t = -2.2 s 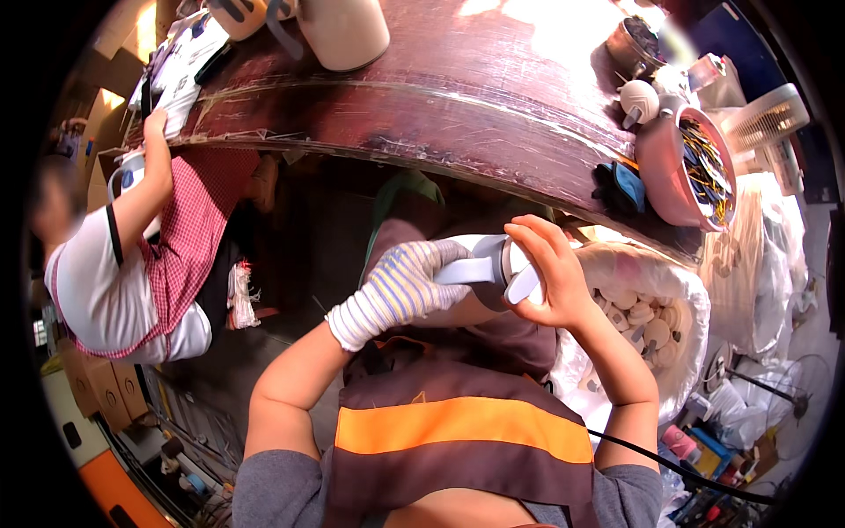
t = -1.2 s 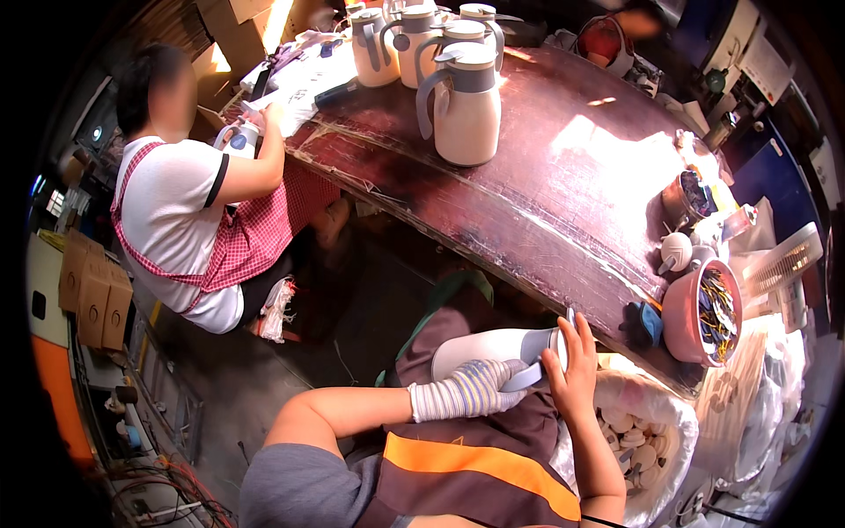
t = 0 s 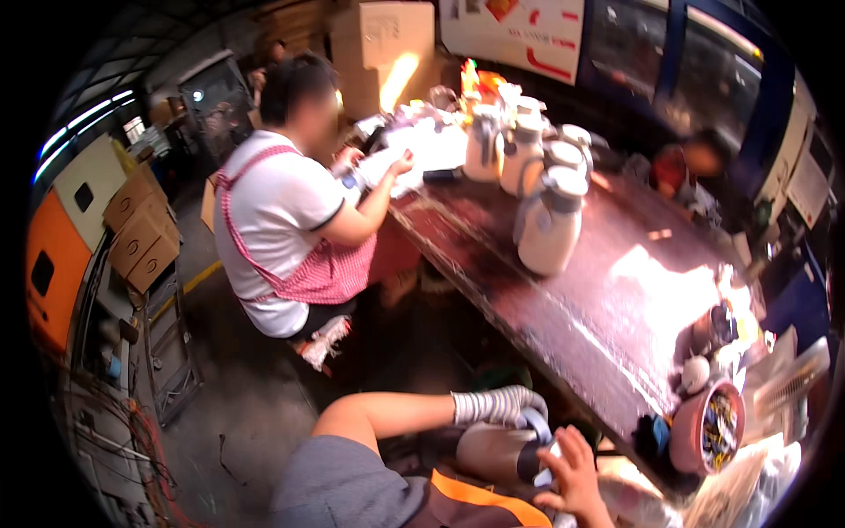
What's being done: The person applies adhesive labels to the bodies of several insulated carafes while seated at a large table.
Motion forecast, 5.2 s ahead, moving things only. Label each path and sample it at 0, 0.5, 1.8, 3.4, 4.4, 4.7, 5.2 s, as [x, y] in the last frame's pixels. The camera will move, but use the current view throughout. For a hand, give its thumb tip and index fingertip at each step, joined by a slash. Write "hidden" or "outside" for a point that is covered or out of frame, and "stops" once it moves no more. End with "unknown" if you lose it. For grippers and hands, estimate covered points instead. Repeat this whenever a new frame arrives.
white carafe with grey handle: [502, 453] [504, 456] [529, 432] [559, 412] [541, 429] [542, 429] [540, 422]
white carafe lid: [553, 462] [573, 447] [582, 426] [587, 368] [585, 381] stops
round blue tag with string: hidden hidden hidden hidden hidden [578, 434] [542, 385]
left hand: [525, 434]/[543, 425] [533, 468]/[561, 447] [543, 474]/[548, 468] [565, 418]/[565, 412] [570, 411]/[576, 399] [562, 397]/[563, 393] [538, 387]/[536, 389]
right hand: [535, 493]/[547, 451] [566, 450]/[574, 426] [578, 440]/[587, 411] [723, 371]/[724, 370] [712, 427]/[713, 414] [570, 432]/[569, 430] [560, 434]/[559, 431]

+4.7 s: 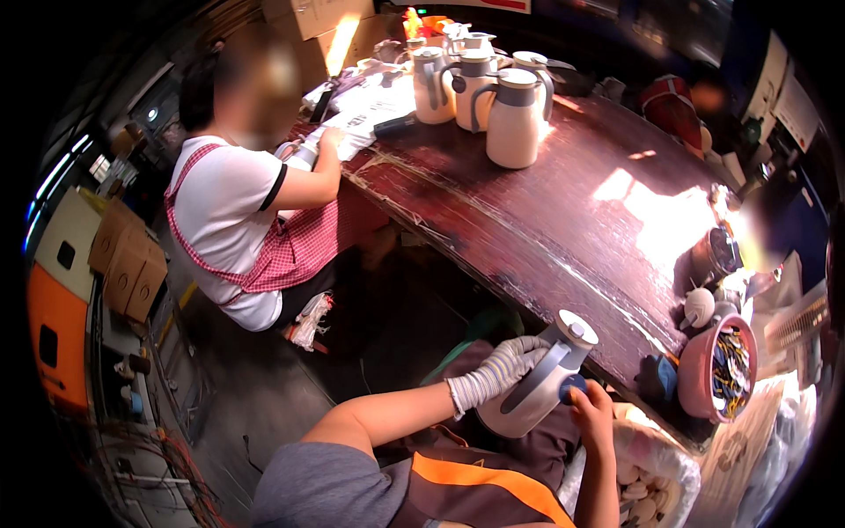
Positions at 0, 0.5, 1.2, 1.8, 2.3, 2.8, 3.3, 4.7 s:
white carafe with grey handle: [531, 385] [528, 378] [524, 387] [520, 392] [502, 393] [496, 401] [493, 410] [495, 395]
white carafe lid: [576, 329] [571, 323] [570, 320] [561, 323] [557, 337] [546, 358] [551, 378] [548, 360]
round blue tag with string: [572, 388] [525, 337] [543, 345] [559, 352] [541, 404] [549, 423] [539, 443] [537, 431]
left hand: [548, 349]/[551, 343] [520, 340]/[520, 341] [533, 359]/[540, 349] [557, 365]/[562, 333] [530, 367]/[526, 345] [521, 370]/[515, 340] [523, 397]/[520, 363] [513, 384]/[511, 351]
right hand: [563, 387]/[562, 384] [551, 390]/[550, 387] [575, 371]/[589, 335] [565, 352]/[563, 334] [537, 402]/[544, 381] [548, 416]/[551, 406] [542, 429]/[541, 424] [543, 423]/[539, 419]

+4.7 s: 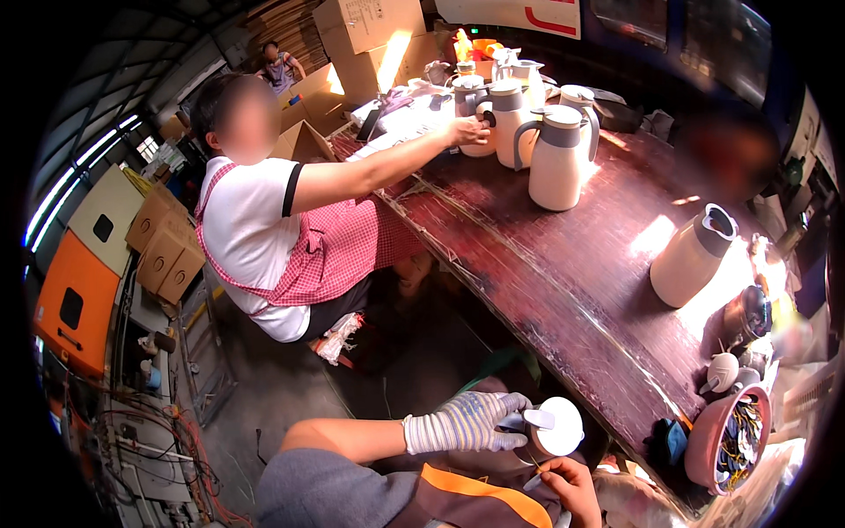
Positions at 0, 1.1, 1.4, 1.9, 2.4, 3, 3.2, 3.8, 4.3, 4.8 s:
white carafe with grey handle: [502, 446] [497, 446] [502, 342] [486, 189] [490, 172] stops
white carafe with grey handle: [692, 259] [692, 259] [692, 259] [692, 259] [692, 259] [685, 269] [684, 279] [512, 447] [524, 456] [527, 457]
white carafe lid: [557, 425] [547, 431] [503, 279] [478, 139] [484, 125] stops
round blue tag with string: [535, 484] [527, 469] [465, 347] [473, 181] [477, 164] stops
left hand: [521, 439]/[527, 406] [509, 435]/[510, 421] [470, 320]/[468, 297] [471, 181]/[453, 173] [534, 308]/[536, 291] [535, 313]/[539, 296] [538, 310]/[540, 295] [539, 416]/[559, 407] [536, 446]/[552, 431] [539, 445]/[556, 430]
right hand: [543, 476]/[541, 472] [551, 475]/[549, 466] [569, 465]/[568, 457] [570, 465]/[569, 459] [614, 409]/[621, 391] [702, 236]/[721, 229] [705, 244]/[721, 248] [568, 488]/[594, 469] outside outside

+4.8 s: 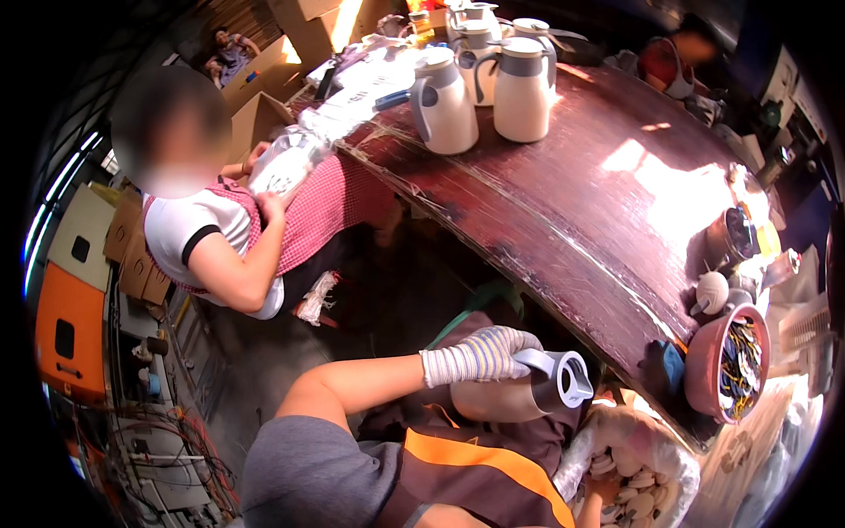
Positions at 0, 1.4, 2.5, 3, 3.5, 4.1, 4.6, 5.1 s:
white carafe with grey handle: [515, 389] [513, 386] [483, 392] [492, 395] [477, 390] [523, 383] [547, 365] [545, 362]
white carafe lid: hidden [561, 390] [542, 410] [553, 402] [523, 409] [575, 369] [581, 312] [581, 312]
left hand: [525, 374]/[542, 357] [509, 390]/[531, 369] [498, 378]/[518, 369] [514, 384]/[528, 370] [505, 356]/[527, 340] [514, 411]/[529, 395] [551, 363]/[555, 355] [549, 347]/[551, 352]
right hand: [586, 476]/[617, 471] [535, 400]/[571, 358] [526, 440]/[532, 394] [534, 412]/[552, 371] [502, 454]/[510, 399] [554, 384]/[579, 345] [744, 320]/[744, 311] [748, 328]/[749, 328]

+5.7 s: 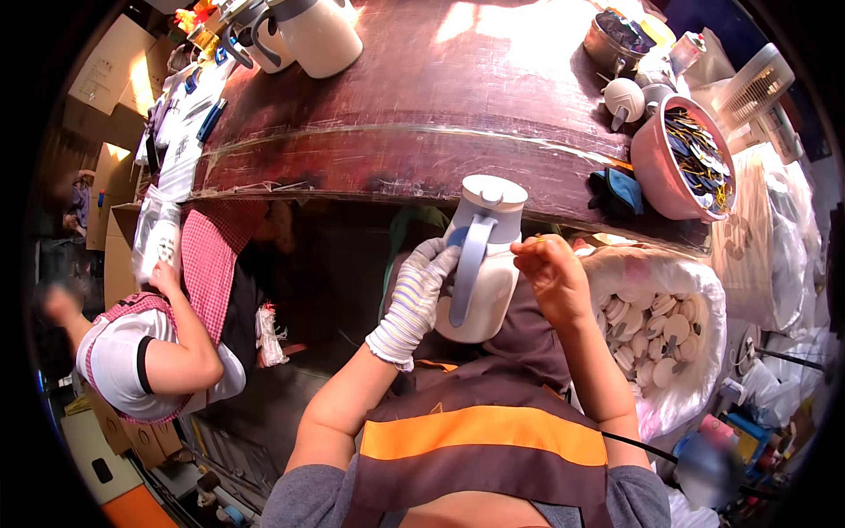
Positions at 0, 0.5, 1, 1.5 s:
white carafe with grey handle: [478, 267] [477, 265] [463, 286] [450, 295]
white carafe lid: [494, 191] [500, 189] [480, 210] [459, 223]
round blue tag with string: [526, 251] [480, 258] [519, 256] [504, 293]
left hand: [458, 250]/[460, 245] [458, 275]/[463, 259] [443, 266]/[432, 242] [434, 265]/[418, 242]
right hand: [545, 242]/[531, 245] [487, 276]/[485, 228] [526, 244]/[519, 230] [514, 283]/[504, 278]

